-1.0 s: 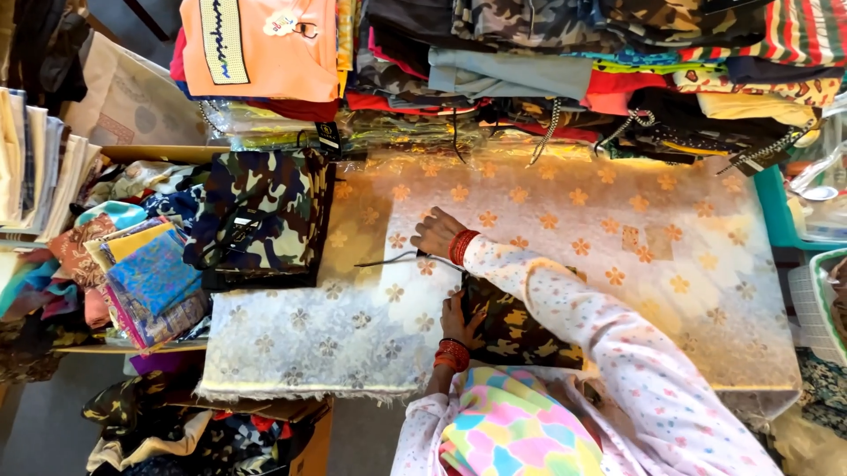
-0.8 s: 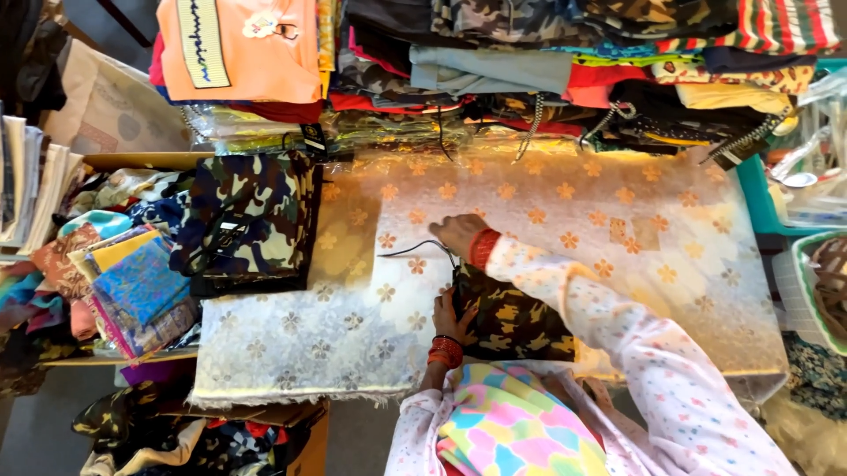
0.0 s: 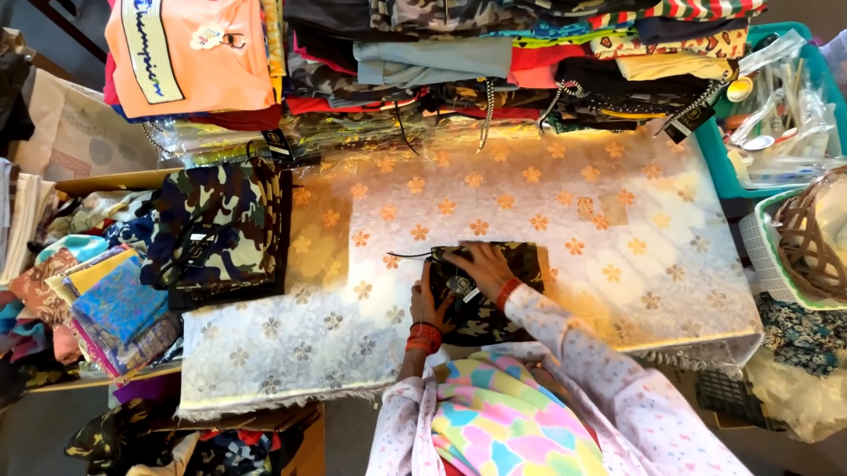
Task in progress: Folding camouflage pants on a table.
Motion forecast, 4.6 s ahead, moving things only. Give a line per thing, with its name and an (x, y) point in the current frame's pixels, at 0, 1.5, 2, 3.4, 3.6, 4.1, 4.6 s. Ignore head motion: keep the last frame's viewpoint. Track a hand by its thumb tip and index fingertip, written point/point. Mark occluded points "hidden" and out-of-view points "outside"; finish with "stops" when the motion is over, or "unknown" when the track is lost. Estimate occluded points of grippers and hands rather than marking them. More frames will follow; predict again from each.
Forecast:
folded green-brown camouflage pants: (484, 294) (485, 290) (482, 292) (323, 247) (238, 228) (214, 228) (210, 225)
left hand: (451, 296)/(420, 263) (460, 277)/(417, 274) (459, 277)/(416, 286) (311, 267)/(311, 264) (239, 257)/(231, 253) (216, 257)/(200, 272) (275, 317)/(256, 320)
right hand: (475, 267)/(448, 247) (493, 323)/(489, 290) (527, 289)/(539, 269) (343, 200)/(334, 184) (249, 171)/(237, 158) (232, 173)/(217, 155) (421, 248)/(414, 226)

